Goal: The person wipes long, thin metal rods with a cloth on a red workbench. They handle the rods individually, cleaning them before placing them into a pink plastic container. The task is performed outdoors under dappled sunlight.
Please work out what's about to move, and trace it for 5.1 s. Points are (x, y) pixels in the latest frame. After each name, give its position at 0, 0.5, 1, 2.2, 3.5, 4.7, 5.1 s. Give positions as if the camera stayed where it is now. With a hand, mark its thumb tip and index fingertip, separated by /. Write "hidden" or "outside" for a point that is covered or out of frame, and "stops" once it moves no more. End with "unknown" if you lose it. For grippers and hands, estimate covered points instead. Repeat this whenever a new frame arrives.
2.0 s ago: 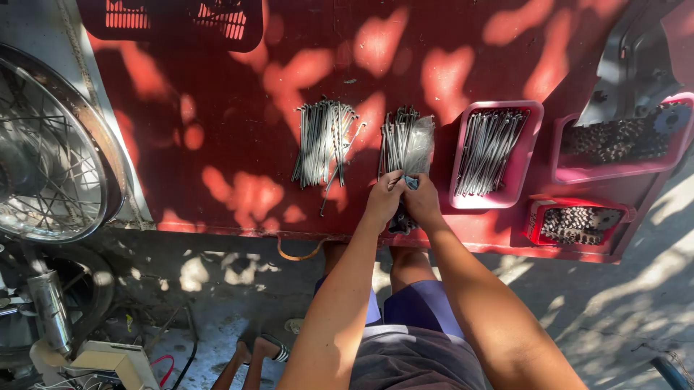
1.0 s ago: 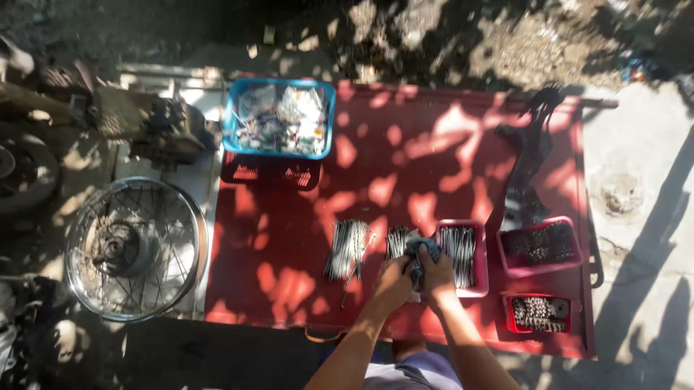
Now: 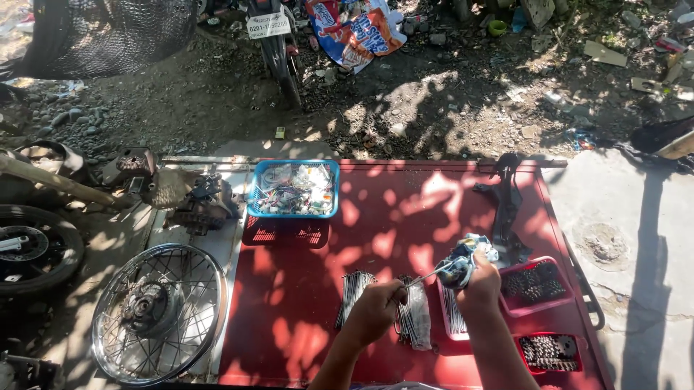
blue-grey cloth rag: (463, 261) (456, 266) (451, 265) (405, 279) (409, 269) (499, 241) (426, 266)
thin metal spoke: (427, 276) (428, 276) (402, 245) (435, 257) (436, 245) (448, 272) (451, 243)
left hand: (401, 297)/(401, 304) (396, 302)/(400, 303) (377, 283)/(382, 288) (398, 303)/(406, 294) (405, 288)/(410, 279) (415, 299)/(414, 307) (419, 288)/(423, 284)
right hand: (478, 251)/(470, 242) (470, 253)/(455, 250) (470, 253)/(462, 241) (417, 276)/(395, 276) (421, 272)/(403, 264) (511, 236)/(507, 225) (437, 261)/(420, 261)

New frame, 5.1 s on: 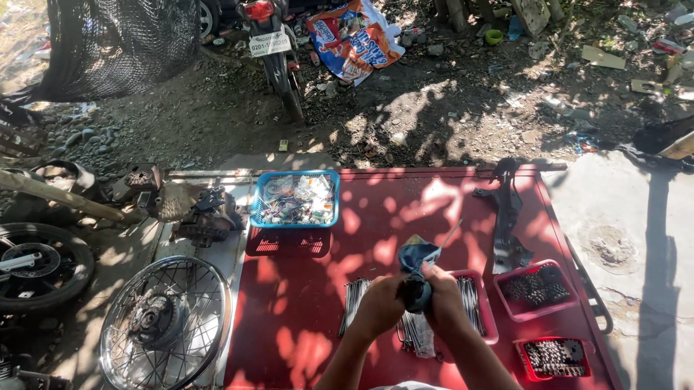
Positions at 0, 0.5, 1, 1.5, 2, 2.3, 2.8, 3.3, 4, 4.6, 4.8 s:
blue-grey cloth rag: (416, 271) (452, 258) (477, 252) (451, 261) (448, 271) (404, 305) (439, 270) (416, 287) (452, 272) (422, 284) (424, 277)
thin metal spoke: (439, 247) (433, 274) (433, 274) (430, 274) (410, 272) (381, 275) (415, 289) (401, 292) (409, 288) stops
left hand: (407, 292)/(412, 288) (409, 293)/(415, 293) (406, 290)/(407, 295) (409, 291)/(414, 295) (387, 273)/(398, 271) (352, 259)/(379, 280) (413, 295)/(419, 297) (407, 299)/(412, 295) (398, 296)/(403, 297) (403, 297)/(399, 302) (408, 303)/(412, 296)
right hand: (427, 265)/(411, 266) (466, 250)/(453, 245) (492, 248)/(478, 245) (463, 250)/(448, 245) (462, 256)/(460, 244) (410, 287)/(396, 283) (450, 265)/(434, 264) (421, 274)/(426, 297) (462, 263)/(469, 254) (433, 274)/(431, 292) (441, 265)/(429, 280)

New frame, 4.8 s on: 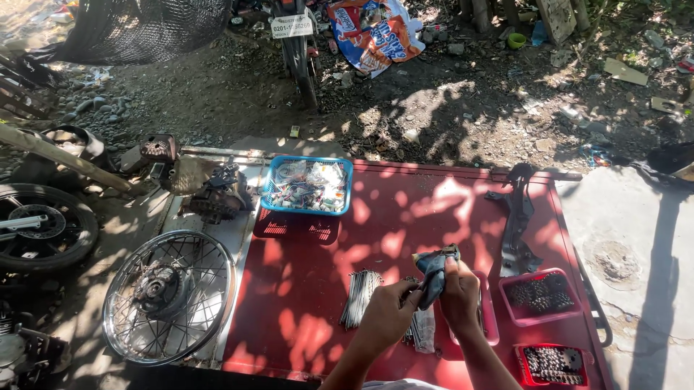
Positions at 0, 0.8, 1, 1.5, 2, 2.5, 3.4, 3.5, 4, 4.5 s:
blue-grey cloth rag: (434, 273) (423, 323) (430, 289) (447, 342) (464, 304) (443, 302) (465, 289) (471, 302) (457, 301) (454, 326)
thin metal spoke: (419, 286) (392, 298) (412, 286) (396, 309) (426, 295) (425, 294) (449, 298) (447, 295) (440, 295) (428, 295)
left hand: (417, 296)/(422, 290) (379, 276)/(369, 286) (401, 294)/(393, 280) (373, 282)/(363, 292) (408, 309)/(400, 323) (409, 302)/(406, 309) (444, 308)/(438, 312) (441, 306)/(435, 310) (432, 309)/(430, 307) (413, 295)/(409, 285)
right hand: (451, 262)/(437, 276) (414, 298)/(416, 305) (442, 263)/(441, 282) (430, 314)/(443, 331) (444, 295)/(457, 271) (457, 279)/(461, 302) (476, 272)/(468, 286) (477, 272)/(463, 279) (464, 280)/(464, 288) (452, 300)/(461, 314)

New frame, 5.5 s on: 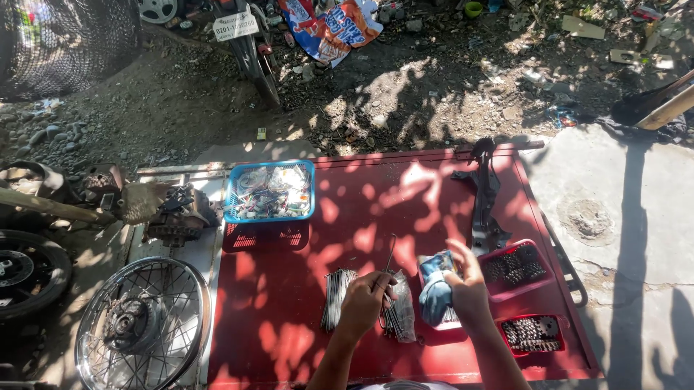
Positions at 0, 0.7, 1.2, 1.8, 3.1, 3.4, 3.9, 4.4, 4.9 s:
blue-grey cloth rag: (437, 287) (445, 358) (449, 356) (415, 383) (399, 373) (407, 383) (401, 384) (401, 380) (405, 377)
thin metal spoke: (388, 263) (418, 304) (435, 326) (404, 353) (391, 332) stops
left hand: (389, 280)/(396, 286) (428, 318)/(424, 317) (434, 328)/(437, 322) (394, 353)/(398, 349) (402, 349)/(398, 344) (403, 347)/(398, 344) (402, 346)/(396, 348) (403, 346)/(398, 345) (385, 332)/(388, 332)
right hand: (449, 282)/(448, 243) (427, 317)/(429, 322) (442, 323)/(442, 325) (411, 354)/(411, 346) (398, 342)/(398, 332) (400, 349)/(400, 351) (399, 350)/(399, 347) (400, 347)/(397, 342) (398, 343)/(396, 344)

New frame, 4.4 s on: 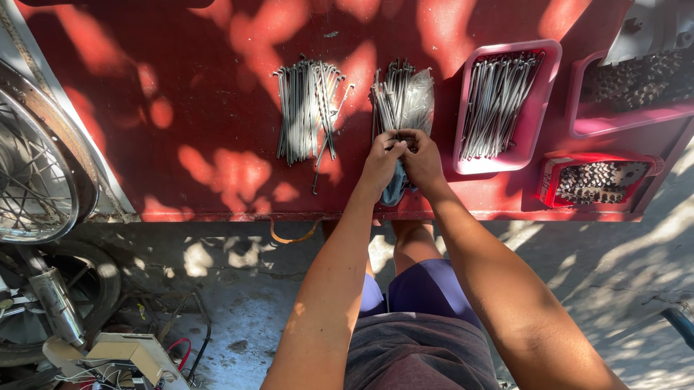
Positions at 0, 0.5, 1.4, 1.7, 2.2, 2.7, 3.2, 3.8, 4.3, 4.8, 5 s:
blue-grey cloth rag: (395, 184) (403, 193) outside outside outside outside outside outside outside outside outside
thin metal spoke: (386, 117) (387, 127) (358, 307) outside outside outside outside outside outside outside outside
left hand: (405, 139)/(396, 130) (385, 138)/(388, 133) (406, 309)/(391, 275) outside outside outside outside unknown
right hand: (400, 142)/(397, 132) (400, 147)/(397, 146) (434, 333)/(417, 327) outside outside outside outside outside outside outside outside

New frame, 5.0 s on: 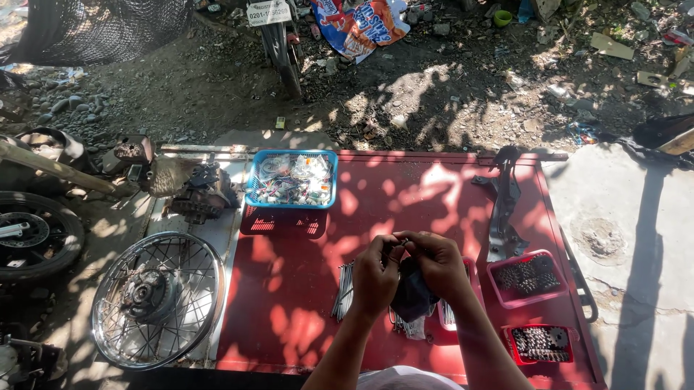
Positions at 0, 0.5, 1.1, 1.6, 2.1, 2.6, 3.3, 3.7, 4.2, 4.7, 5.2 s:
blue-grey cloth rag: (413, 290) (412, 286) (417, 263) (383, 254) (414, 227) (397, 248) (412, 234) (406, 249) (406, 253) (407, 256) (416, 259)
thin metal spoke: (395, 248) (387, 254) (378, 251) (380, 249) (382, 247) (380, 254) (378, 242) (380, 249) (379, 253) (380, 259) (384, 266)
left hand: (401, 245)/(400, 247) (401, 245)/(405, 252) (400, 244)/(400, 255) (405, 238)/(407, 241) (401, 241)/(401, 244) (384, 251)/(390, 248) (389, 235)/(394, 231) (389, 239)/(394, 232) (389, 239)/(394, 234) (391, 245)/(398, 238) (400, 251)/(408, 249)
right hand: (406, 247)/(397, 239) (417, 242)/(406, 236) (442, 222)/(432, 214) (395, 249)/(391, 241) (433, 216)/(437, 199) (406, 230)/(408, 248) (417, 225)/(414, 224) (407, 239)/(405, 235) (408, 242)/(407, 238) (411, 242)/(410, 242) (416, 238)/(420, 243)

